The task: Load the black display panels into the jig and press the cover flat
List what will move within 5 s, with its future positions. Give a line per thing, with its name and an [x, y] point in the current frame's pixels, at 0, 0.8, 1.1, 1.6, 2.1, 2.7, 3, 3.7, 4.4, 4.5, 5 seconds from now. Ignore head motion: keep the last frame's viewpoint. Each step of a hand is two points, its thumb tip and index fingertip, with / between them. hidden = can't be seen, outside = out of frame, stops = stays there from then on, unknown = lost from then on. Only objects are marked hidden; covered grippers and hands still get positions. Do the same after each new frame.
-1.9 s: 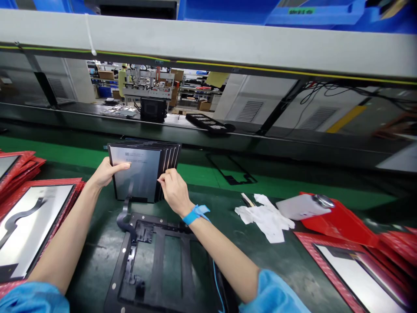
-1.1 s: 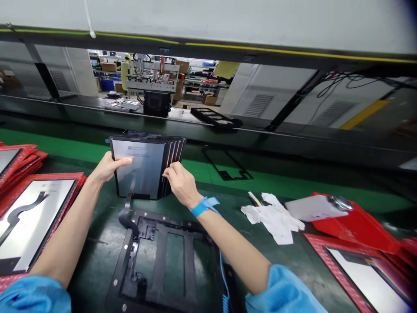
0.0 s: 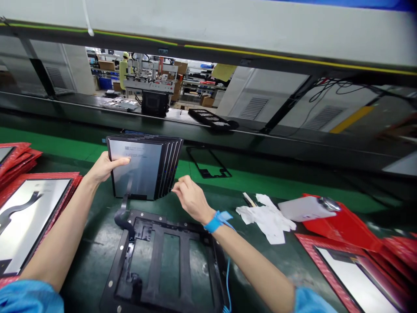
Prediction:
right hand: [173, 185]/[173, 187] [166, 173]/[165, 174] [171, 187]/[172, 189] [166, 172]/[165, 171] [170, 178]/[170, 180] [168, 175]/[166, 173] [167, 176]/[166, 178] [166, 173]/[162, 172] [168, 184]/[164, 187] [171, 188]/[167, 191] [165, 172]/[164, 171]

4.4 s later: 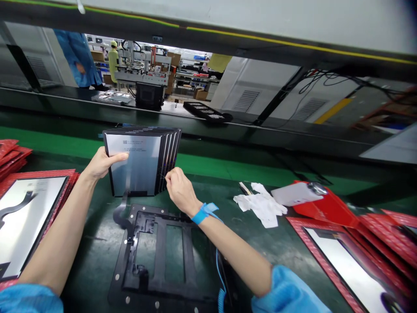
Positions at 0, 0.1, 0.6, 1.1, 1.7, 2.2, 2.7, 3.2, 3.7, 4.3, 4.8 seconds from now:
right hand: [170, 178]/[166, 181] [173, 181]/[169, 185] [167, 166]/[165, 165] [166, 165]/[165, 169] [177, 181]/[178, 185] [175, 165]/[171, 164] [179, 176]/[177, 179] [177, 165]/[175, 165] [179, 168]/[175, 168] [176, 163]/[172, 164] [179, 170]/[178, 173]

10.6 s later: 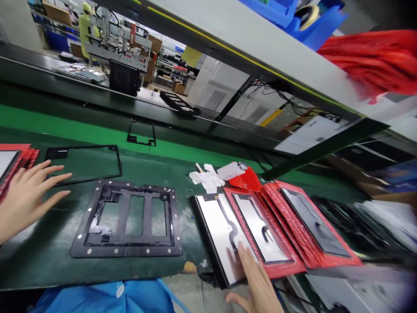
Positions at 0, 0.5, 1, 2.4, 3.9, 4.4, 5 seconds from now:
stack of display panels: [223, 237] [206, 212] stops
black display panel: hidden hidden [139, 212] [127, 214] [138, 211] [131, 212] [133, 213]
left hand: [66, 191]/[69, 177] [65, 208]/[73, 196] [100, 230]/[104, 204] [90, 213]/[102, 195] [114, 207]/[111, 181] [105, 213]/[109, 189] [95, 234]/[107, 211]

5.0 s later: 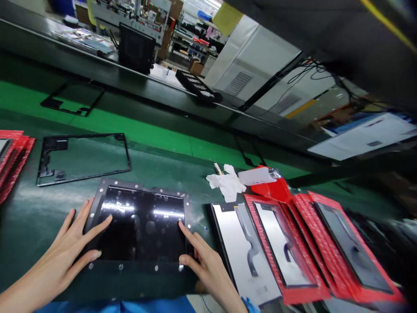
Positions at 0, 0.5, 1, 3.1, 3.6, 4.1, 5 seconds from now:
black display panel: [140, 224] [137, 221] [143, 223] [69, 99] stops
black display panel: hidden hidden hidden [241, 270] [209, 256] [166, 238] [146, 227]
thin black plastic frame: [73, 97] [73, 97] [73, 97] [138, 178] [141, 227] hidden hidden
left hand: [97, 244]/[110, 218] [100, 264]/[97, 215] unknown
right hand: [180, 252]/[181, 223] [166, 202]/[156, 188] [159, 199]/[147, 188] outside/[259, 293] unknown

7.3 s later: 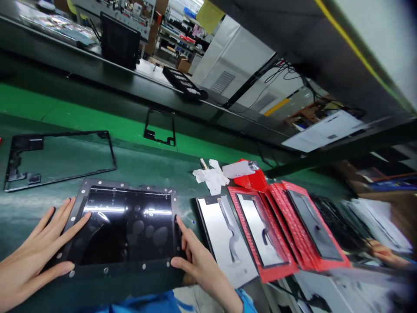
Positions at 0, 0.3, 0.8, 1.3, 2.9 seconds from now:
black display panel: [127, 226] [125, 225] [119, 231] [118, 237] [34, 99]
right hand: [172, 256]/[178, 216] [166, 252]/[171, 212] [160, 203]/[154, 188] [140, 197]/[134, 176] [245, 304]/[237, 277]

